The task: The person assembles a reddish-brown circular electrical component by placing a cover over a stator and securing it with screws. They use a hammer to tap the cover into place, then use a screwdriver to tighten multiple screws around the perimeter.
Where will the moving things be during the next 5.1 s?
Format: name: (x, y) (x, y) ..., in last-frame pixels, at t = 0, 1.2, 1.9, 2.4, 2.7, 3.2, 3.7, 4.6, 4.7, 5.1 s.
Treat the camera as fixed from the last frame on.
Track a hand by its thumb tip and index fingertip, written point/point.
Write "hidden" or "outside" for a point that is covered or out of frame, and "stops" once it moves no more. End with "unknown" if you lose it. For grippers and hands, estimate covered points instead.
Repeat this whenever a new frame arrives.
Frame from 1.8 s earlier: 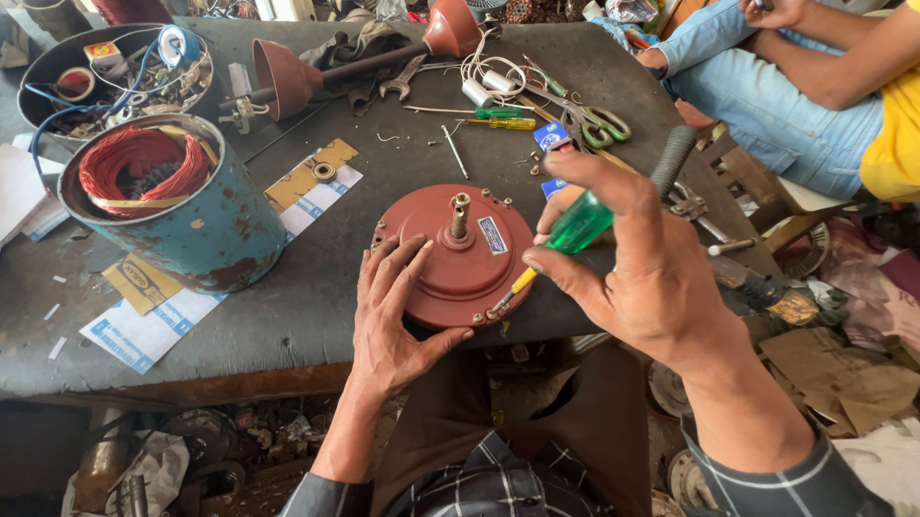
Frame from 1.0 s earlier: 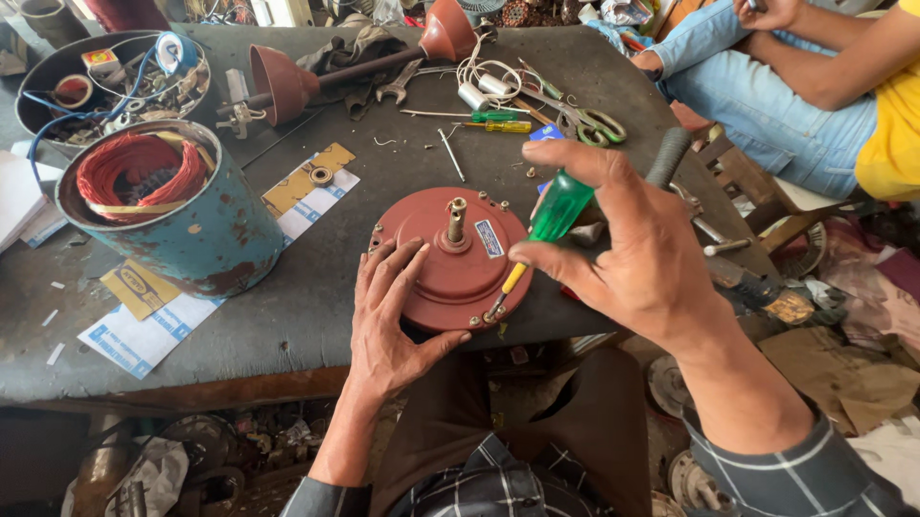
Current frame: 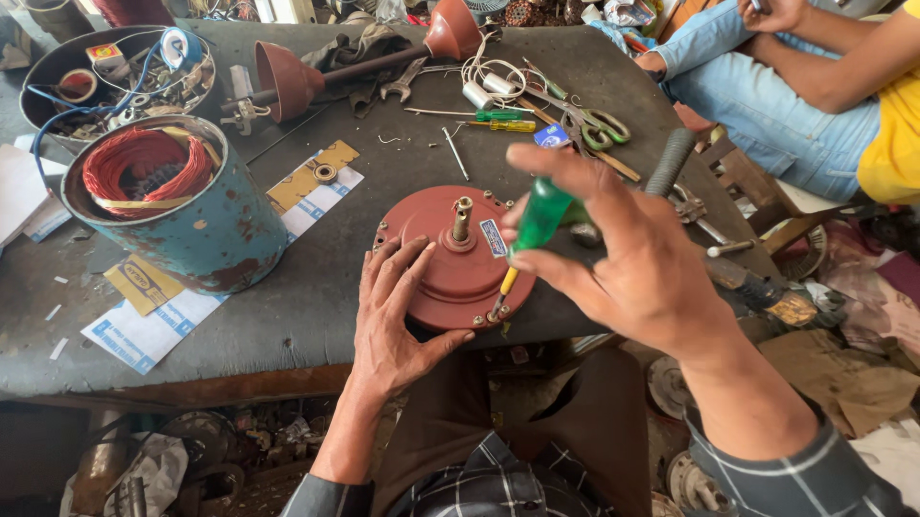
green-handled screwdriver with yellow sleeve: (535, 227) (590, 196) (497, 313) (595, 269) (558, 306) (539, 323) (529, 335) (519, 339) stops
small metal screw: hidden (506, 309) (536, 289) (559, 273) (519, 303) (503, 311) (494, 313) hidden hidden hidden
right hand: (507, 268)/(516, 152) (569, 208)/(613, 115) (501, 331)/(500, 303) (560, 281)/(568, 263) (524, 309)/(529, 290) (507, 320)/(508, 303) (506, 323)/(502, 308) stops

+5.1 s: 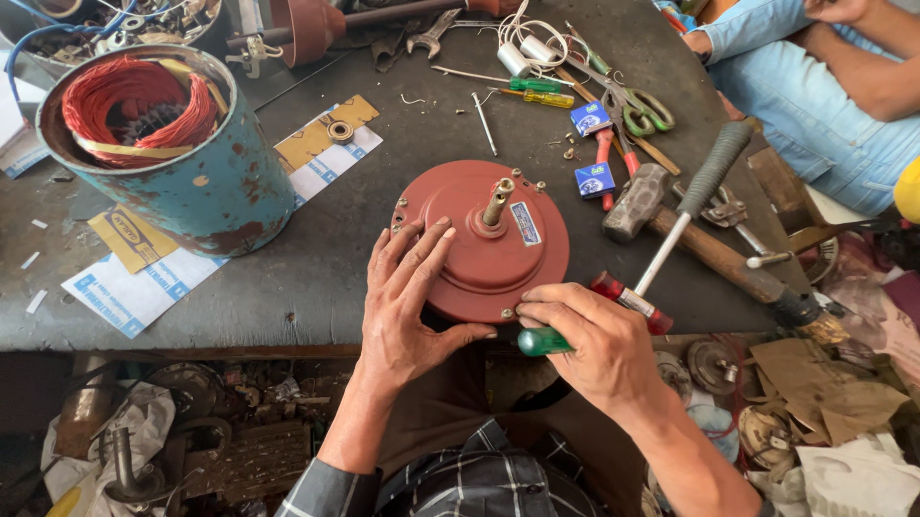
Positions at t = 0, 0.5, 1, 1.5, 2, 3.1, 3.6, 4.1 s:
green-handled screwdriver with yellow sleeve: (542, 340) (540, 324) (548, 305) (550, 301) (589, 267) (618, 170) (599, 168) (616, 193)
right hand: (528, 322)/(527, 308) (531, 328)/(529, 307) (529, 320)/(537, 298) (532, 316)/(539, 294) (545, 292)/(556, 252) (674, 132)/(685, 47) (599, 152)/(643, 66) (574, 226)/(627, 90)

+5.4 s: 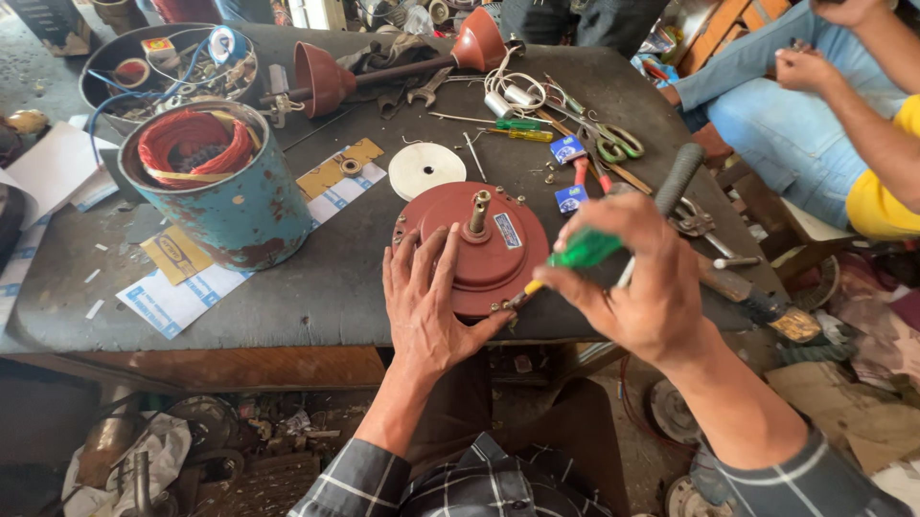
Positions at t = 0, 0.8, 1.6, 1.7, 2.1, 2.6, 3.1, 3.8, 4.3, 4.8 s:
green-handled screwdriver with yellow sleeve: (575, 254) (573, 237) (569, 227) (569, 232) (565, 211) (567, 212) (575, 219) (570, 231) (722, 203) (730, 200)
left hand: (508, 314)/(453, 229) (507, 315)/(455, 233) (506, 319)/(453, 230) (505, 318)/(453, 229) (506, 318)/(454, 230) (504, 319)/(454, 232) (508, 320)/(455, 233) (508, 319)/(455, 232) (483, 321)/(449, 222) (439, 303)/(432, 228)
right hand: (535, 270)/(590, 200) (552, 269)/(575, 179) (540, 253)/(597, 180) (537, 262)/(585, 189) (548, 245)/(562, 149) (546, 246)/(549, 159) (549, 233)/(557, 161) (555, 255)/(531, 187) (726, 210)/(747, 148) (749, 208)/(776, 196)

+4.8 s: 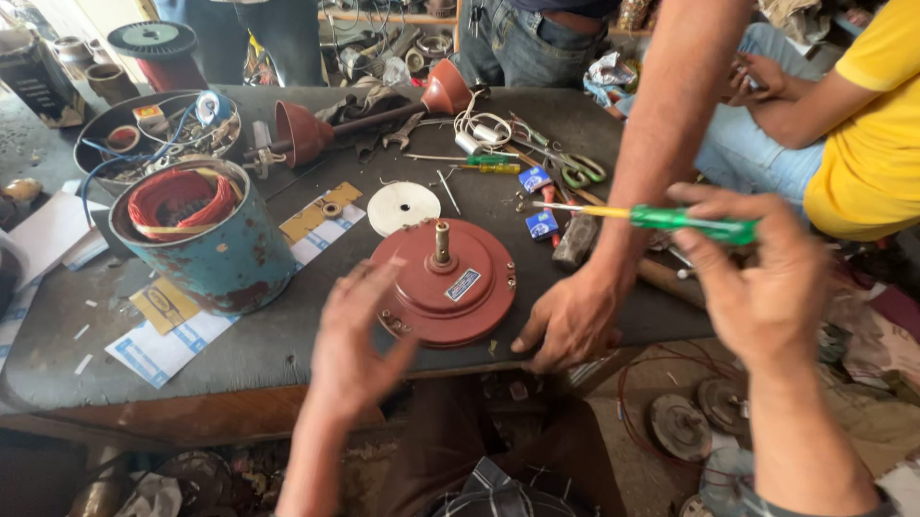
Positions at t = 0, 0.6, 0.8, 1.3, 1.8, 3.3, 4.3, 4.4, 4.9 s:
green-handled screwdriver with yellow sleeve: (658, 218) (555, 265) (535, 268) (535, 268) (535, 268) (535, 268) (543, 232) (567, 199) (515, 224)
left hand: (413, 333)/(400, 263) (409, 355)/(416, 287) (460, 375)/(450, 303) (445, 354)/(443, 299) (447, 358)/(448, 305) (451, 352)/(457, 308) stops
right hand: (674, 225)/(696, 212) (567, 287)/(570, 274) (540, 243)/(542, 227) (515, 200)/(513, 198) (516, 210)/(514, 203) (468, 341)/(461, 325) (554, 243)/(554, 222) (571, 205)/(584, 171) (544, 196)/(529, 158)

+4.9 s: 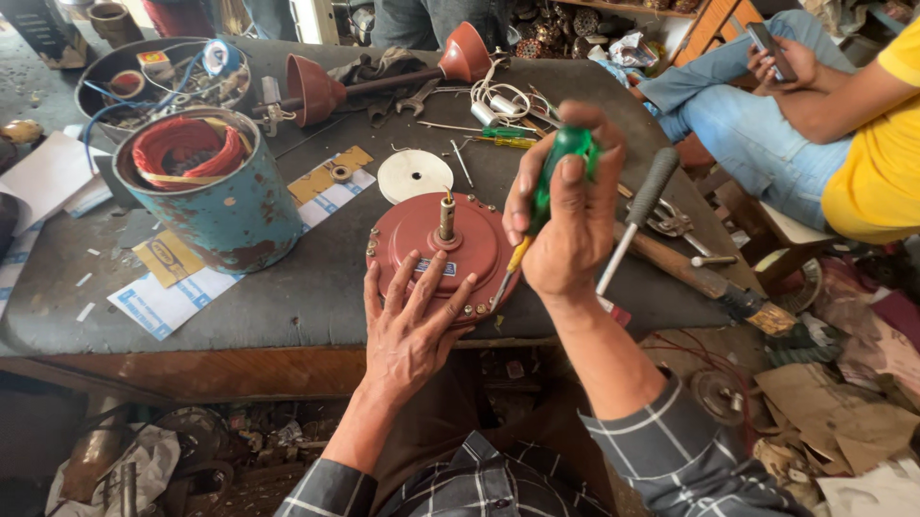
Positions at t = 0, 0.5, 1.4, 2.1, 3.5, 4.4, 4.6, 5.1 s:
green-handled screwdriver with yellow sleeve: (546, 194) (526, 200) (512, 197) (515, 229) (523, 227) (493, 263) (509, 244) (516, 228)
right hand: (583, 164)/(568, 122) (555, 177)/(543, 141) (469, 200)/(498, 134) (501, 240)/(484, 163) (505, 236)/(482, 172) (575, 172)/(562, 219) (535, 196)/(503, 197) (574, 156)/(541, 188)

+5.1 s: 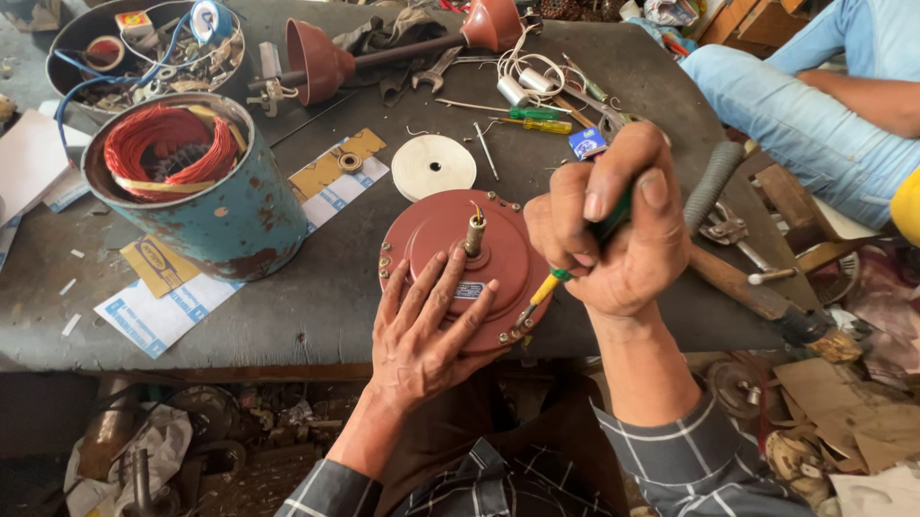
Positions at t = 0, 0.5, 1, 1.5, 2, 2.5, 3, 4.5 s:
green-handled screwdriver with yellow sleeve: (569, 266) (580, 261) (600, 238) (556, 264) (611, 234) (632, 229) (623, 264) hidden
left hand: (505, 339)/(496, 282) (505, 334)/(495, 278) (499, 333)/(489, 276) (493, 325)/(484, 273) (501, 328)/(483, 270) (504, 328)/(482, 270) stops
right hand: (663, 185)/(606, 217) (644, 223)/(582, 248) (612, 235)/(598, 218) (666, 219)/(608, 229) (689, 217)/(662, 267) (711, 206)/(631, 210) (760, 208)/(679, 228) (710, 251)/(646, 319)

